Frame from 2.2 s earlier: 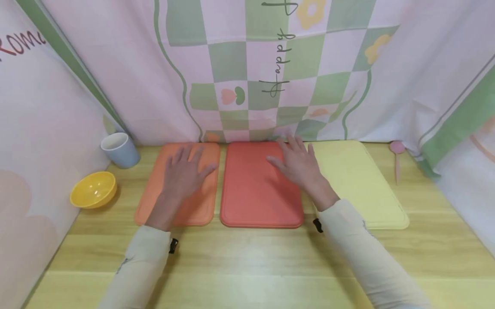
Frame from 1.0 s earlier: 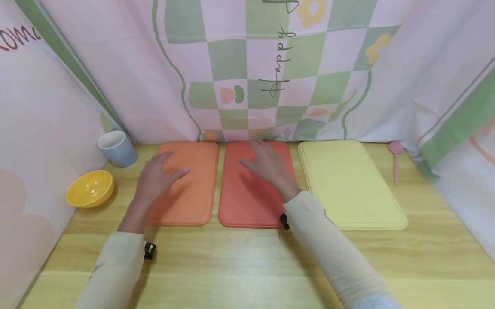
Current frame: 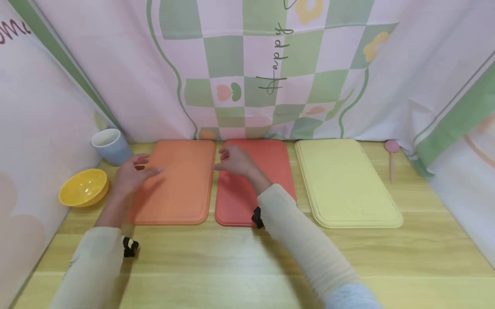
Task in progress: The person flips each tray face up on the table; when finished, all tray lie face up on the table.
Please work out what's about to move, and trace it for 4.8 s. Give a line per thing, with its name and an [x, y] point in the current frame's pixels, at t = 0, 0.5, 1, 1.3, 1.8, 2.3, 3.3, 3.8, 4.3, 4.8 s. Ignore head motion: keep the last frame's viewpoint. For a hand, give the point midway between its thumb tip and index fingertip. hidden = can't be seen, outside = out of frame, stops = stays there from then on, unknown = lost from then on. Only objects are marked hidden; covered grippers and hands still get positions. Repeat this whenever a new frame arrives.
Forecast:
orange tray: [176, 180] [176, 180] [176, 180] [176, 180] [176, 180] [176, 180] [172, 176] [172, 172] [175, 168] [180, 166]
left hand: [166, 161] [163, 164] [162, 166] [161, 169] [160, 168] [157, 168] [150, 159] [150, 148] [154, 139] [163, 130]
right hand: [227, 159] [223, 162] [222, 166] [219, 172] [218, 170] [218, 170] [221, 170] [218, 163] [196, 150] [179, 144]

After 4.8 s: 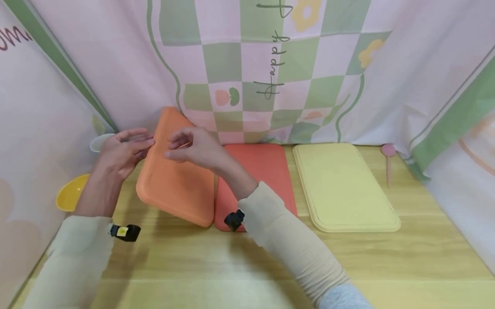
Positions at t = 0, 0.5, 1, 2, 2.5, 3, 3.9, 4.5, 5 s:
orange tray: [179, 170] [185, 170] [191, 171] [202, 168] [206, 165] [211, 165] [209, 160] [208, 161] [202, 162]
left hand: [162, 134] [175, 127] [187, 125] [205, 171] [213, 170] [211, 169] [200, 168] [190, 166] [179, 162]
right hand: [178, 148] [175, 146] [182, 147] [201, 145] [213, 143] [222, 137] [233, 128] [240, 136] [241, 143]

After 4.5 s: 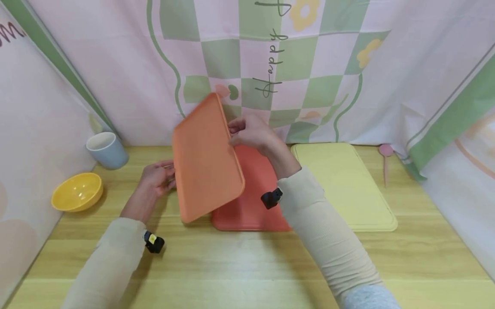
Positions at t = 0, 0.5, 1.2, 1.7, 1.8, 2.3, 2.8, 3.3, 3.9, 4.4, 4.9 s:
orange tray: [206, 160] [200, 161] [188, 164] [179, 167] [177, 169] [172, 173] [173, 176] [174, 177] stops
left hand: [188, 164] [177, 160] [164, 157] [157, 156] [155, 156] [150, 158] [152, 161] [154, 163] [157, 168] [154, 168] [156, 160]
right hand: [238, 134] [239, 141] [234, 151] [227, 157] [226, 159] [220, 165] [221, 169] [221, 170] [221, 175] [222, 174] [224, 166]

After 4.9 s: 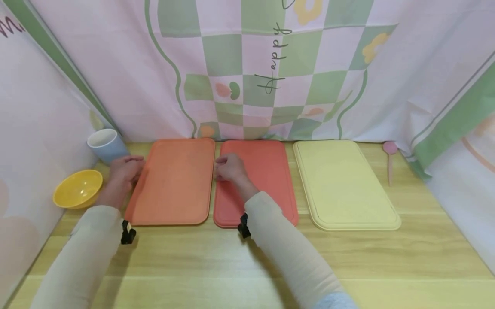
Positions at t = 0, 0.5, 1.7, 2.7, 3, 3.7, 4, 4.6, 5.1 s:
left hand: [155, 160] [180, 153] [217, 157] [228, 160] [231, 161] [234, 159] [238, 158] [235, 155] [229, 154]
right hand: [226, 166] [236, 161] [284, 155] [304, 158] [303, 160] [299, 161] [298, 162] stops

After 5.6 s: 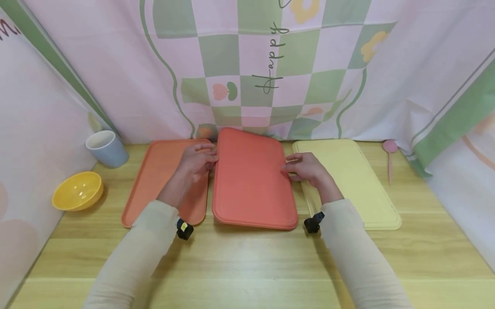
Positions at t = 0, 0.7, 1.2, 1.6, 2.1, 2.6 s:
red tray: [253, 179] [256, 177] [260, 176] [261, 175] [262, 176] [268, 169]
left hand: [227, 151] [231, 144] [235, 139] [238, 137] [240, 135] [251, 151]
right hand: [294, 163] [281, 152] [254, 151] [241, 157] [245, 160] [259, 143]

